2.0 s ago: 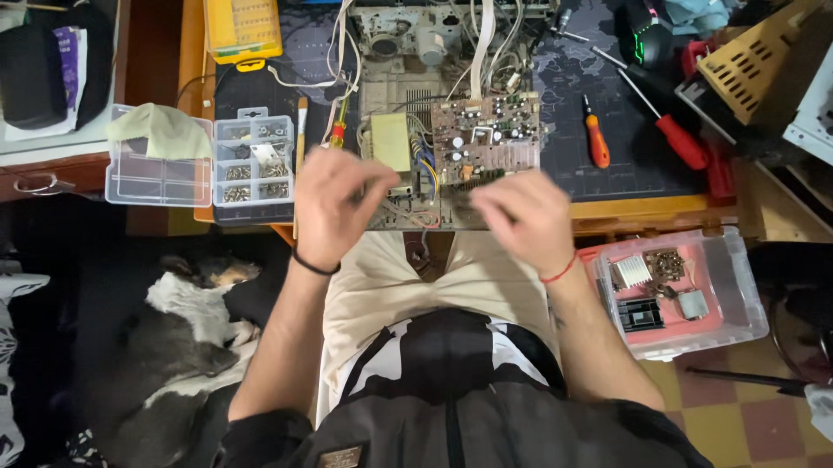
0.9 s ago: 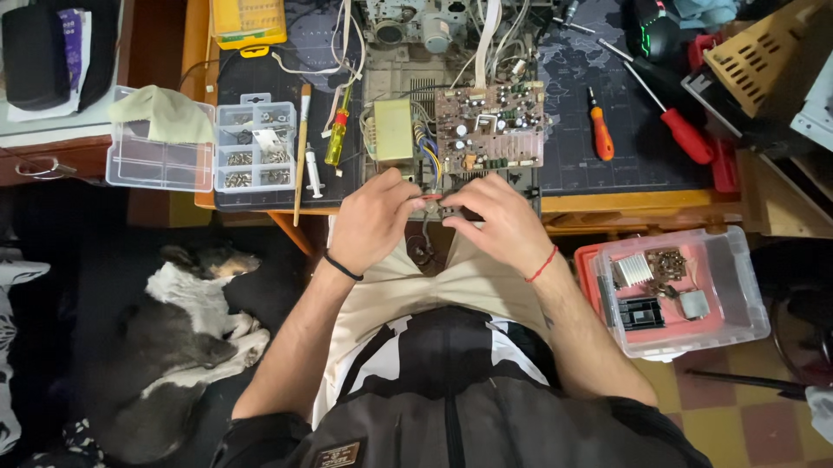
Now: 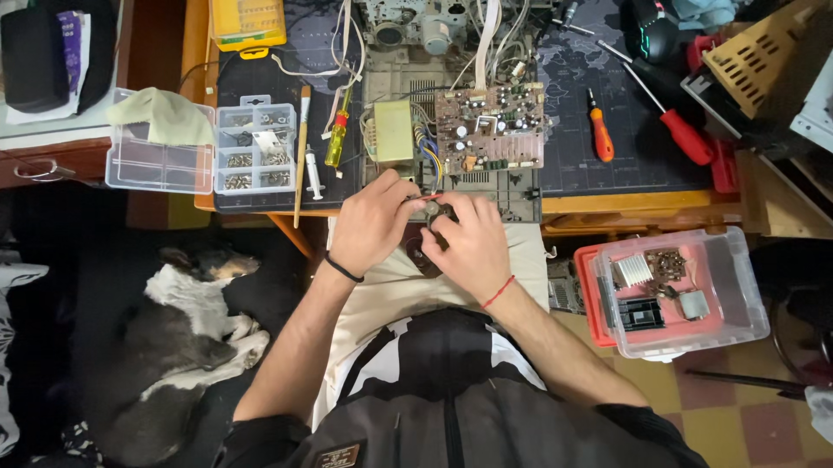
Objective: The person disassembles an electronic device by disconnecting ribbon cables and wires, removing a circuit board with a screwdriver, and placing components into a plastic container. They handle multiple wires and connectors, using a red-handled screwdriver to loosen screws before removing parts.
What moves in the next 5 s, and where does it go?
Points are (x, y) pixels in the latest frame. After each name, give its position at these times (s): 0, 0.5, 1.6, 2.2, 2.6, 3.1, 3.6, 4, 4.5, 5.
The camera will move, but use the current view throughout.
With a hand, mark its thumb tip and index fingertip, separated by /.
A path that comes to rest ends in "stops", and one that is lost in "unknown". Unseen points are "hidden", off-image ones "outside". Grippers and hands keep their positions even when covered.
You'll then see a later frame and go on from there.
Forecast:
red-handled screwdriver: (677, 126) (677, 126) (677, 126) (677, 126) (652, 139) (616, 157) (518, 161) (481, 160) (474, 155) (465, 156)
red and brown wires: (428, 199) (434, 201) (441, 193) (447, 199) (447, 199) (439, 190) (430, 196) stops
left hand: (422, 200)/(416, 199) (426, 202)/(428, 196) (439, 198)/(447, 188) (563, 194)/(580, 180) (551, 190)/(569, 180) (432, 184)/(441, 169) (431, 200)/(428, 193) (424, 190)/(420, 189) (416, 191)/(424, 195) (409, 198)/(424, 197)
right hand: (423, 227)/(441, 232) (500, 182)/(505, 180) (584, 155)/(598, 158) (661, 150)/(689, 120) (645, 157)/(675, 127) (617, 163)/(665, 155) (522, 167)/(546, 115) (476, 171)/(506, 114) (467, 164)/(488, 109) (460, 167)/(476, 111)

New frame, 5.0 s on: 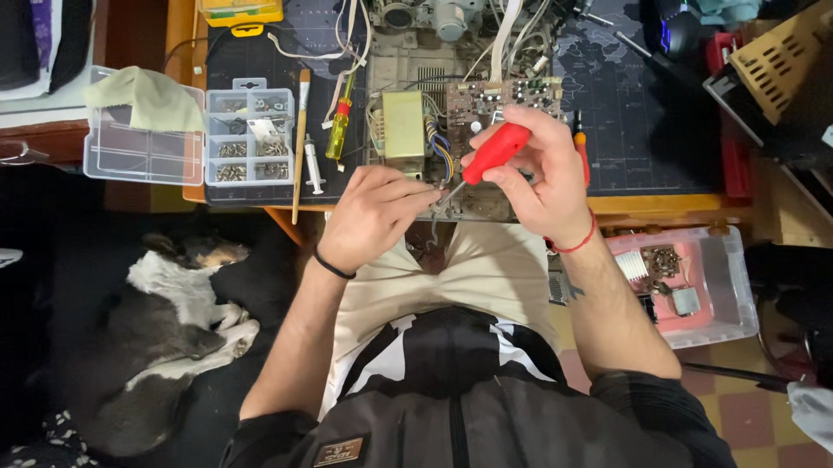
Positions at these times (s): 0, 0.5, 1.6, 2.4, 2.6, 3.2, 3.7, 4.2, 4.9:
red-handled screwdriver: (488, 159) (464, 170) (466, 168) (479, 182) (479, 168) (480, 184) (482, 188) (466, 185) (471, 177)
left hand: (422, 199)/(437, 198) (439, 227)/(442, 198) (430, 201)/(436, 195) stops
right hand: (485, 171)/(505, 112) (443, 193)/(459, 138) (446, 186)/(448, 143) (474, 182)/(459, 173) (458, 179)/(464, 154) (459, 201)/(462, 178) (470, 198)/(456, 172) (462, 193)/(433, 163) (449, 191)/(452, 154)

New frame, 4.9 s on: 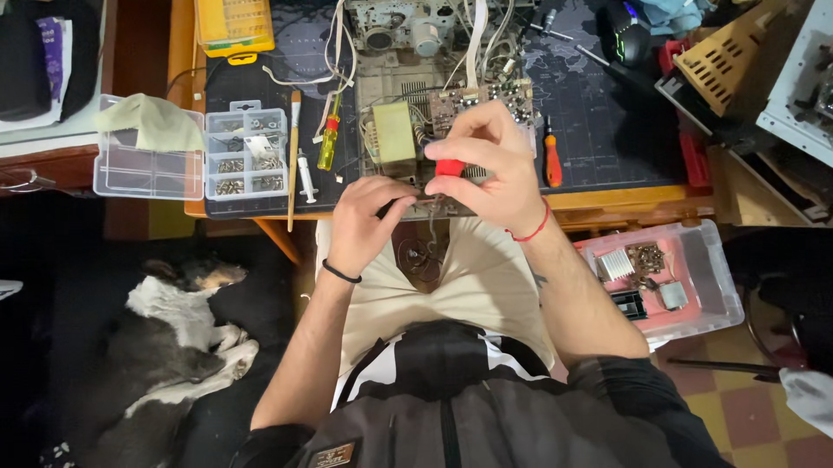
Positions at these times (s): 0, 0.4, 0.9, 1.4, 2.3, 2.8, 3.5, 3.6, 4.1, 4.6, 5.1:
red-handled screwdriver: (448, 169) (450, 179) (453, 169) (458, 167) (461, 165) (465, 169) (461, 167) (466, 171) (474, 169) (503, 172) (528, 152)
left hand: (413, 196)/(416, 194) (425, 211)/(427, 204) (419, 197)/(427, 194) (417, 199)/(430, 202) (422, 204)/(428, 202) (427, 207)/(429, 204) (428, 208)/(436, 202) (428, 207)/(435, 203) (428, 207)/(431, 203) (433, 207)/(434, 202) (422, 200)/(422, 194)
right hand: (429, 183)/(429, 150) (446, 182)/(443, 168) (439, 187)/(441, 145) (443, 182)/(449, 141) (456, 177)/(445, 140) (481, 172)/(466, 141) (458, 182)/(456, 150) (474, 177)/(454, 148) (479, 179)/(474, 132) (517, 177)/(508, 140) (561, 149)/(578, 123)

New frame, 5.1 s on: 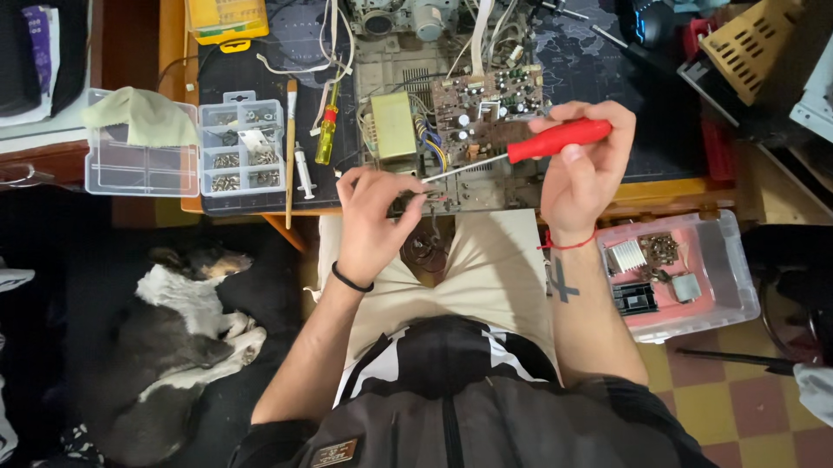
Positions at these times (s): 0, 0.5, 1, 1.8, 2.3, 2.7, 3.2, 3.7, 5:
red-handled screwdriver: (536, 146) (520, 152) (480, 166) (364, 159) (375, 162) (375, 160) (384, 156) (489, 146) (558, 175)
left hand: (423, 196)/(423, 190) (405, 194)/(404, 185) (323, 194)/(325, 189) (244, 161)/(230, 154) (244, 161)/(240, 151) (242, 157)/(237, 147) (202, 153)/(202, 134) (379, 195)/(388, 188) (449, 200)/(449, 203)
right hand: (572, 144)/(592, 114) (554, 156)/(578, 137) (497, 184)/(534, 155) (375, 175)/(396, 164) (387, 179)/(408, 168) (387, 176)/(409, 163) (394, 174)/(421, 161) (497, 164)/(543, 148) (569, 184)/(609, 175)

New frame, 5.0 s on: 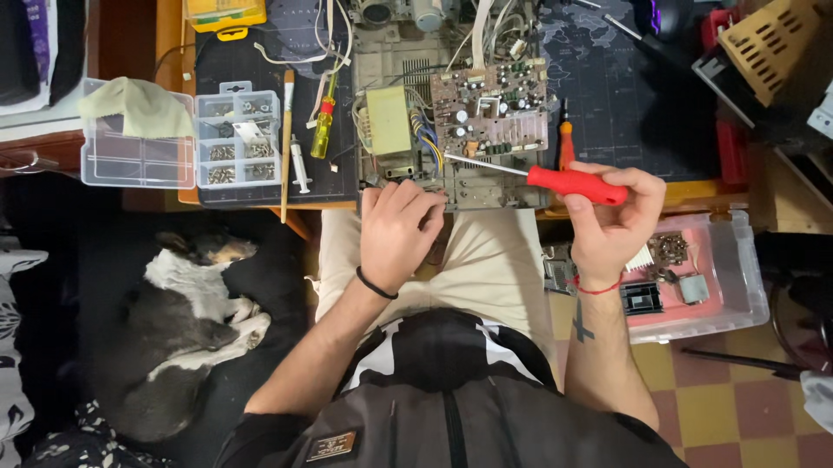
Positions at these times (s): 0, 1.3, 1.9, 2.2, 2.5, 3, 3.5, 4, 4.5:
red-handled screwdriver: (554, 181) (517, 187) (489, 182) (434, 178) (426, 171) (435, 168) (509, 161) (557, 177) (573, 179)
red and brown wires: (440, 196) (411, 198) (411, 198) (411, 198) (411, 198) (411, 198) (411, 198) (435, 196) (433, 189)
left hand: (442, 202)/(442, 205) (346, 185)/(343, 184) (248, 159)/(258, 147) (225, 151)/(232, 138) (221, 142)/(227, 139) (216, 135)/(219, 132) (380, 203)/(378, 193) (418, 197)/(426, 186) (417, 194)/(427, 190)
right hand: (564, 191)/(608, 182) (531, 204)/(573, 184) (525, 193)/(549, 172) (443, 197)/(484, 174) (435, 185)/(472, 165) (445, 185)/(484, 163) (528, 174)/(566, 155) (576, 183)/(610, 169) (596, 186)/(629, 173)

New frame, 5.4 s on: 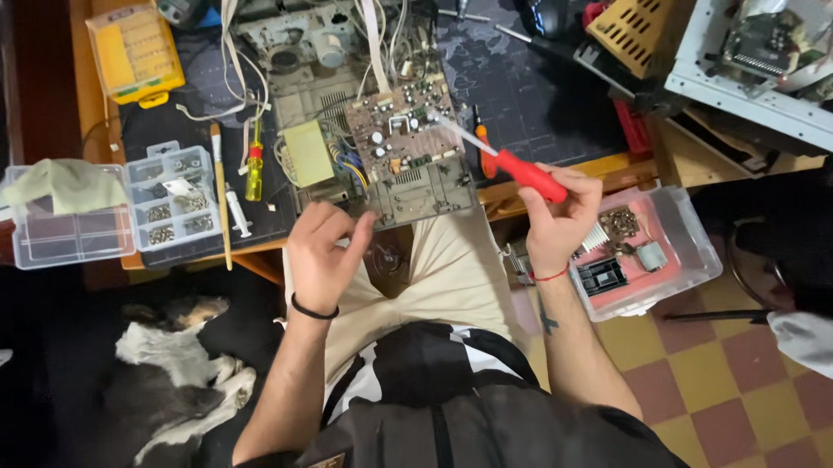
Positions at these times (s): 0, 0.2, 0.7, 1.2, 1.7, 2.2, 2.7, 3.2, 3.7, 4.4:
red-handled screwdriver: (515, 168) (527, 145) (503, 131) stops
red and brown wires: (358, 216) (362, 217) (362, 220) (363, 216) (359, 217) (320, 251) (326, 258) (332, 255) stops
left hand: (373, 214)/(358, 236) (371, 211)/(358, 241) (339, 225)/(352, 214) (355, 216)/(360, 209) (353, 218)/(354, 212) (314, 246)/(317, 241) (286, 242)/(305, 238) (308, 211)/(287, 180) (341, 196)/(278, 114) (345, 198)/(292, 125)
right hand: (519, 185)/(554, 180) (523, 157)/(553, 160) (476, 178)/(482, 186) (365, 242)/(380, 241) (370, 233)/(373, 240) (366, 245)/(362, 246) (397, 210)/(391, 210) (439, 186)/(433, 179) (445, 161)/(452, 132) (448, 145)/(453, 117)

